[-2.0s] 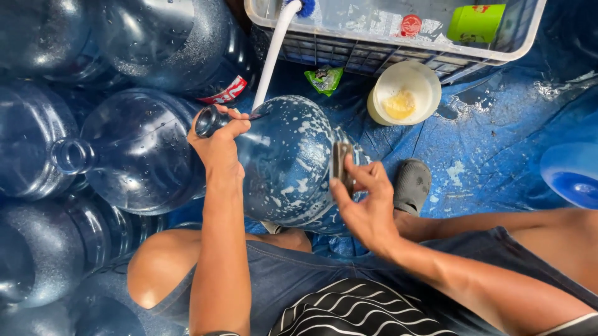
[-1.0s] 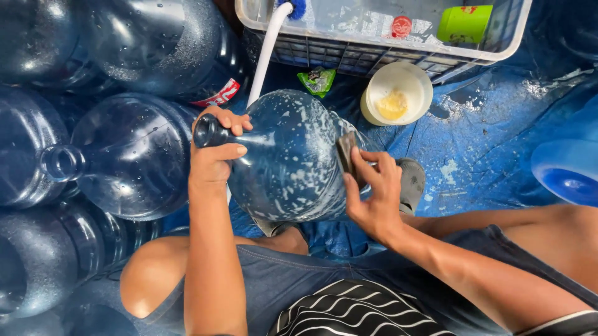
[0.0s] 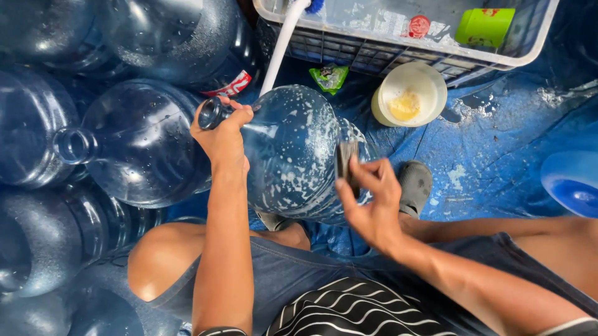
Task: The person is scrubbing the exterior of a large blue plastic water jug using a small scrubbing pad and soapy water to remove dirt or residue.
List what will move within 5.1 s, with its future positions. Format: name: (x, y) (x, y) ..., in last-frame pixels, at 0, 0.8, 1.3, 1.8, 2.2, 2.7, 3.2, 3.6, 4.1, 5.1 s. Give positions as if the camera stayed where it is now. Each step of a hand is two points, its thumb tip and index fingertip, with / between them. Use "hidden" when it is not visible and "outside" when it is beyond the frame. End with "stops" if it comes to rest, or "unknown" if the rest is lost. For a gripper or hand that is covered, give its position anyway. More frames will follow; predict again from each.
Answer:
large blue water jug with soap suds: (292, 152) (301, 160) (301, 161) (302, 158) (293, 153) (294, 155) (293, 152) (294, 153) (305, 160) (305, 159)
small gray-brown scrubbing pad: (347, 164) (353, 132) (354, 135) (347, 125) (346, 143) (349, 142) (346, 158) (362, 150) (358, 135) (368, 136)
left hand: (252, 114)/(231, 103) (266, 123)/(245, 110) (268, 124)/(246, 111) (261, 120)/(240, 109) (246, 117)/(226, 106) (253, 118)/(233, 105) (246, 115)/(226, 107) (247, 118)/(227, 109) (266, 129)/(240, 114) (276, 149)/(252, 128)
right hand: (342, 179)/(347, 159) (356, 144)/(352, 137) (356, 147)/(351, 142) (358, 139)/(353, 119) (357, 164)/(350, 142) (361, 164)/(352, 141) (361, 178)/(347, 155) (359, 166)/(362, 142) (368, 139)/(363, 130) (371, 146)/(372, 131)

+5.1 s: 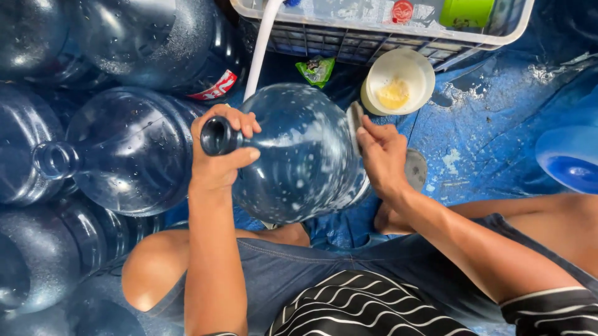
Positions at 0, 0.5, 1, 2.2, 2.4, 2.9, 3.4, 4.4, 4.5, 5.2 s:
large blue water jug with soap suds: (292, 154) (281, 143) (290, 135) (286, 149) (282, 142) (279, 134) (283, 143) (287, 139) (287, 140) (282, 137)
small gray-brown scrubbing pad: (355, 127) (347, 156) (358, 151) (349, 133) (347, 126) (345, 153) (360, 127) (359, 127) (363, 127) (364, 145)
left hand: (262, 147)/(236, 127) (227, 116)/(201, 112) (243, 144)/(214, 128) (241, 125)/(214, 115) (234, 116)/(208, 109) (213, 110)/(190, 107) (228, 119)/(202, 107) (224, 98)/(192, 98) (223, 97)/(193, 99) (213, 103)/(188, 104)
right hand: (359, 136)/(359, 121) (342, 165)/(347, 150) (358, 159)/(363, 144) (351, 141)/(352, 131) (353, 136)/(351, 116) (347, 166)/(345, 149) (363, 144)/(359, 120) (363, 142)/(361, 120) (366, 142)/(365, 120) (362, 159)/(367, 143)

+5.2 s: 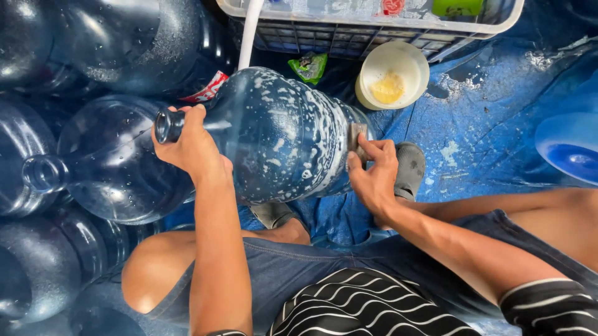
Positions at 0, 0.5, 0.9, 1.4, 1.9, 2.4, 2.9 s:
large blue water jug with soap suds: (273, 135) (271, 134) (276, 138) (288, 145) (281, 132) stops
small gray-brown scrubbing pad: (357, 141) (352, 147) (343, 114) (352, 127) (344, 157) (344, 153) (357, 132)
left hand: (202, 103)/(177, 106) (198, 105)/(174, 109) (222, 109)/(197, 107) (242, 119)/(216, 111) (212, 98)/(182, 98) (206, 102)/(183, 104) (210, 105)/(186, 106)
right hand: (355, 156)/(359, 139) (344, 161)/(356, 141) (346, 134)/(347, 116) (354, 144)/(358, 128) (334, 172)/(341, 155) (342, 165)/(345, 148) (352, 153)/(356, 133)

